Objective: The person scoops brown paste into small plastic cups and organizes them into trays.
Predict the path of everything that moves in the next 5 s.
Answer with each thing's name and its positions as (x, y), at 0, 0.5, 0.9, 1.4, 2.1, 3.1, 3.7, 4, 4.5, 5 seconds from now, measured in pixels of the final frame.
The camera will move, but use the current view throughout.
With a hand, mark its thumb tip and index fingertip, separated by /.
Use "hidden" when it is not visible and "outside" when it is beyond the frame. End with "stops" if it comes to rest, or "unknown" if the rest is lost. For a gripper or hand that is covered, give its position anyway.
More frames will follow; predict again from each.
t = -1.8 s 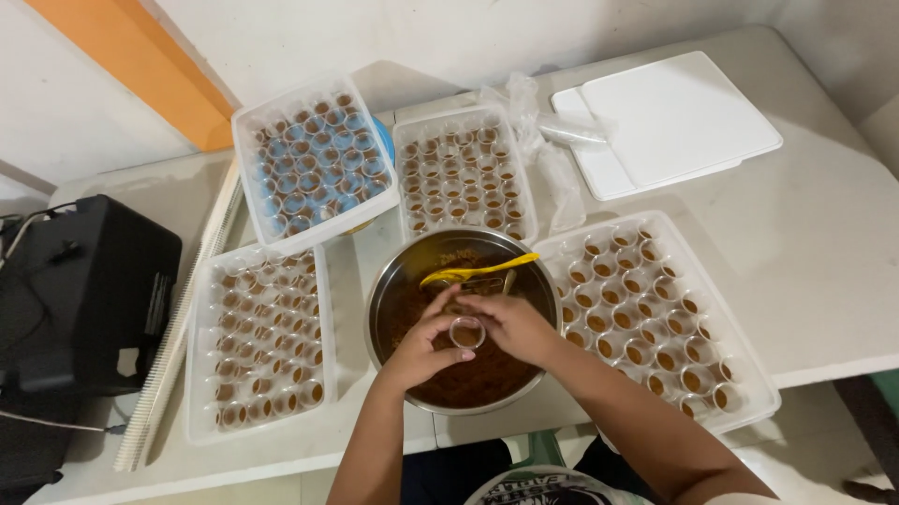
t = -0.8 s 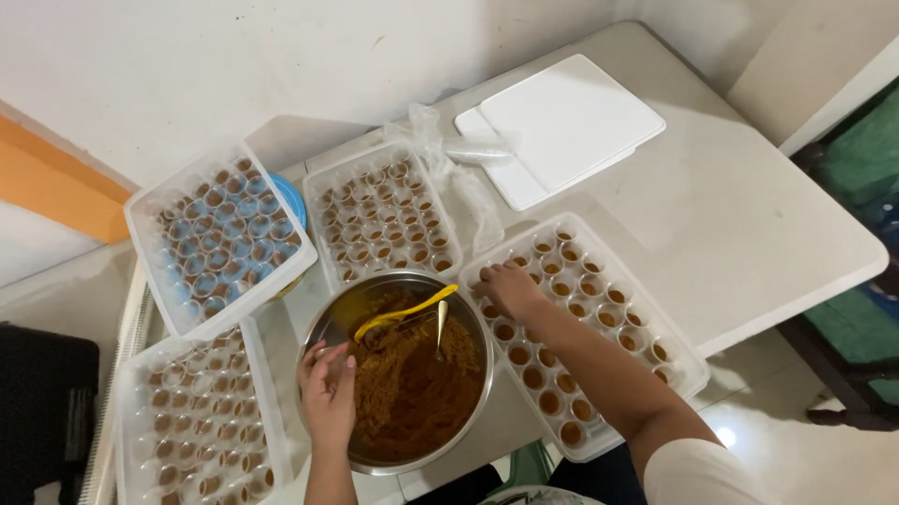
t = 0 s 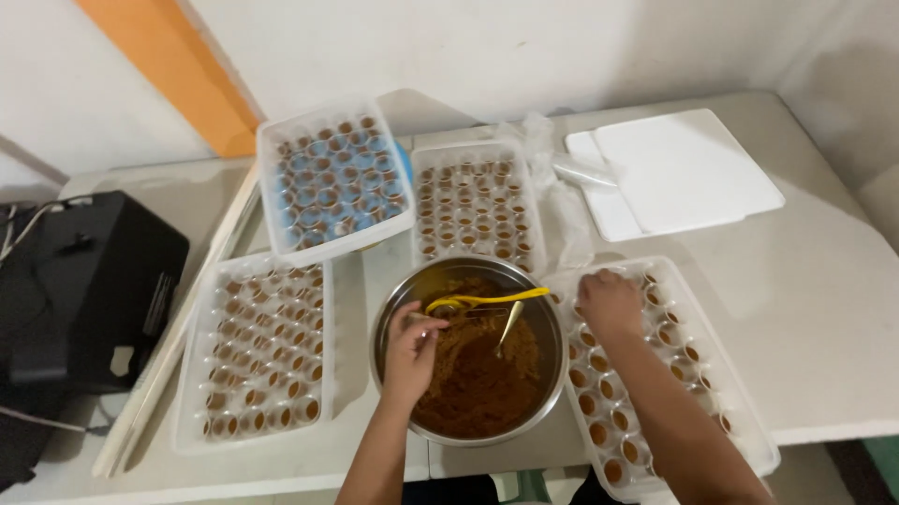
small metal spoon: (510, 324) (510, 324) (510, 324) (510, 324) (489, 319) (489, 346) (485, 317) (473, 324) (476, 329) (477, 330)
small clear plastic cup: (420, 328) (440, 350) (433, 401) (439, 401) (400, 324) (404, 325) (420, 327) (422, 329) stops
small clear plastic cup: hidden (487, 350) (472, 424) (469, 431) (424, 326) (429, 325) (452, 331) (453, 335) (456, 339) (457, 341)
left hand: (434, 333)/(442, 324) (471, 382)/(465, 366) (469, 449)/(460, 411) (476, 458)/(466, 415) (442, 334)/(426, 314) (445, 335)/(428, 314) (460, 346)/(442, 324) (463, 348)/(444, 327) (463, 354)/(447, 327) (465, 356)/(452, 330)
right hand: (585, 298)/(587, 294) (503, 353)/(499, 344) (494, 433)/(488, 424) (490, 445)/(485, 435) (509, 340)/(506, 337) (507, 344)/(506, 339) (500, 313)/(507, 313) (492, 338)/(481, 320) (489, 348)/(480, 334) (491, 350)/(484, 337)

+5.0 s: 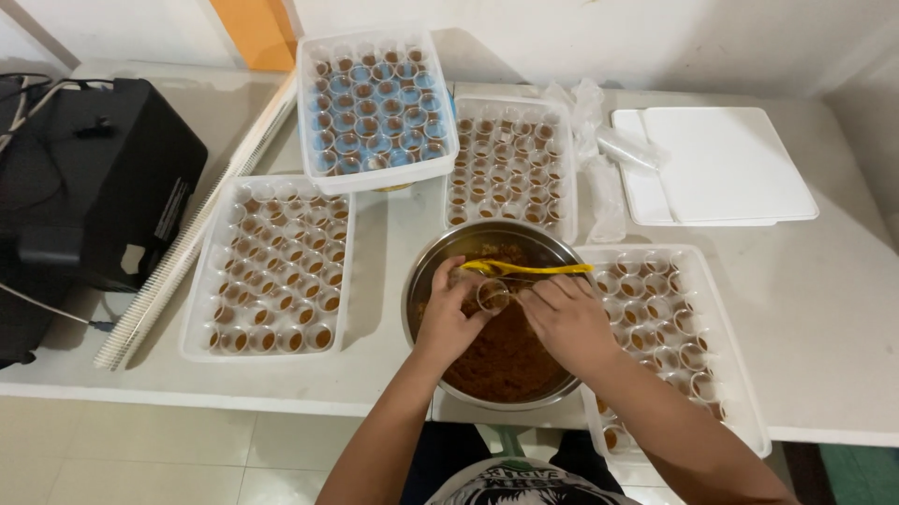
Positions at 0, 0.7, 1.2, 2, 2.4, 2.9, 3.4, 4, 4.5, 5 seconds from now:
small metal spoon: (515, 288) (540, 312) (531, 302) stops
small clear plastic cup: (462, 279) (464, 282) (477, 295) (498, 315) (486, 311) (479, 308) (468, 304) (470, 319) (508, 311) (467, 300)
small clear plastic cup: (490, 296) (483, 293) (494, 311) (496, 323) (486, 318) (480, 315) (468, 306) (468, 324) (493, 348) (613, 286)
left hand: (496, 312)/(487, 284) (496, 312)/(492, 290) (499, 330)/(507, 310) (502, 343)/(508, 324) (482, 338)/(484, 291) (475, 331)/(477, 291) (448, 323)/(451, 285) (462, 349)/(470, 315) (491, 375)/(507, 338) (472, 325)/(477, 312)
right hand: (528, 309)/(523, 295) (550, 318)/(548, 319) (524, 314)/(508, 293) (496, 354)/(504, 315) (495, 344)/(503, 298) (493, 342)/(498, 298) (491, 336)/(494, 311) (498, 344)/(486, 334) (526, 325)/(520, 313) (613, 292)/(608, 283)

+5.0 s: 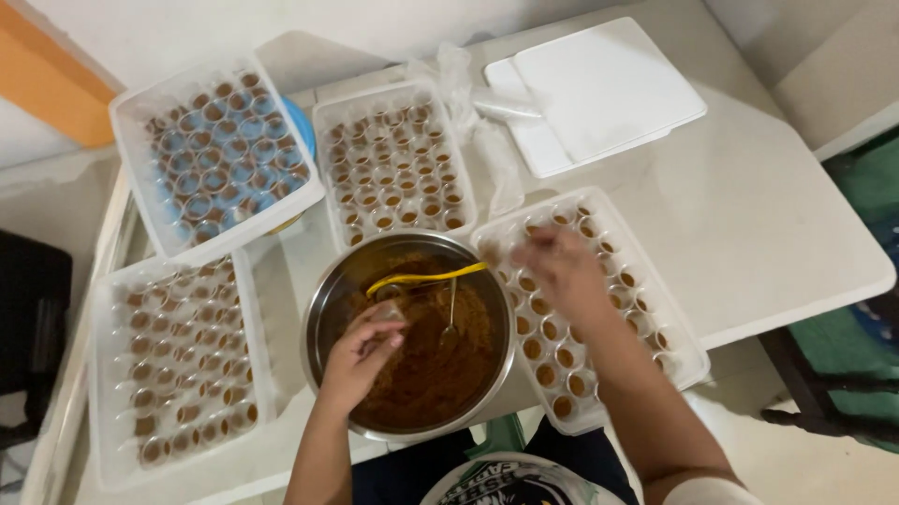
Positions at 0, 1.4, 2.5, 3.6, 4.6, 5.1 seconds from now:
steel bowl of brown paste: (409, 335) (409, 335) (409, 335) (386, 324) (324, 307) (330, 307)
clear plastic tray of cups: (584, 309) (584, 309) (584, 309) (584, 309) (528, 315) (525, 305)
small clear plastic cup: (386, 316) (388, 315) (308, 294) stops
small clear plastic cup: (517, 257) (530, 240) hidden hidden hidden hidden
left hand: (398, 340)/(400, 325) (389, 332)/(398, 323) (360, 297)/(390, 277) (298, 364)/(290, 364) (241, 373)/(236, 363) (243, 365)/(242, 368)
right hand: (520, 263)/(511, 256) (527, 240)/(524, 222) (379, 329)/(362, 291) (467, 299)/(472, 279) (589, 300)/(596, 280) (572, 295)/(584, 277)

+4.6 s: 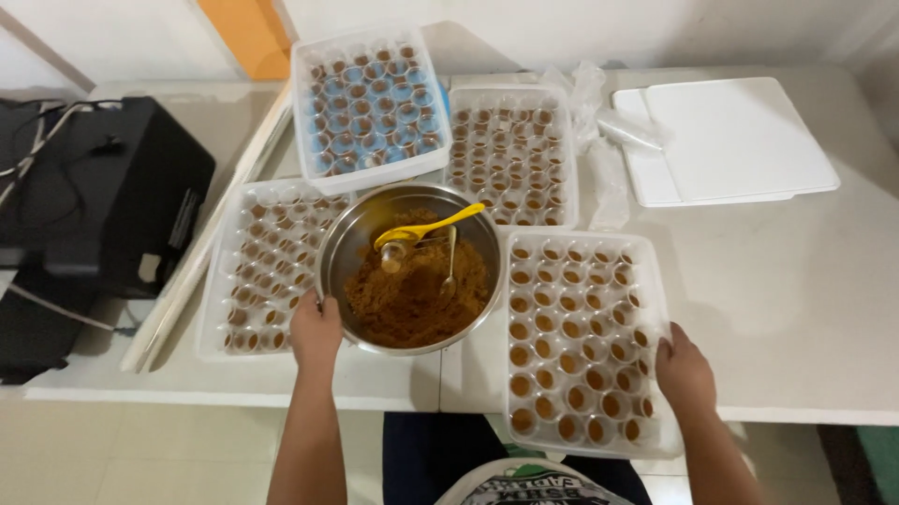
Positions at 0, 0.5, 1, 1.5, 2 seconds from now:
steel bowl of brown paste: (410, 267) (416, 268) (433, 257) (433, 257) hidden
left hand: (327, 299)/(324, 290) (332, 293)/(328, 296) (404, 248)/(407, 247) (806, 314)/(802, 310) (892, 379)/outside
right hand: (663, 341)/(674, 324) (647, 330)/(663, 317) (764, 349)/(758, 344) outside outside

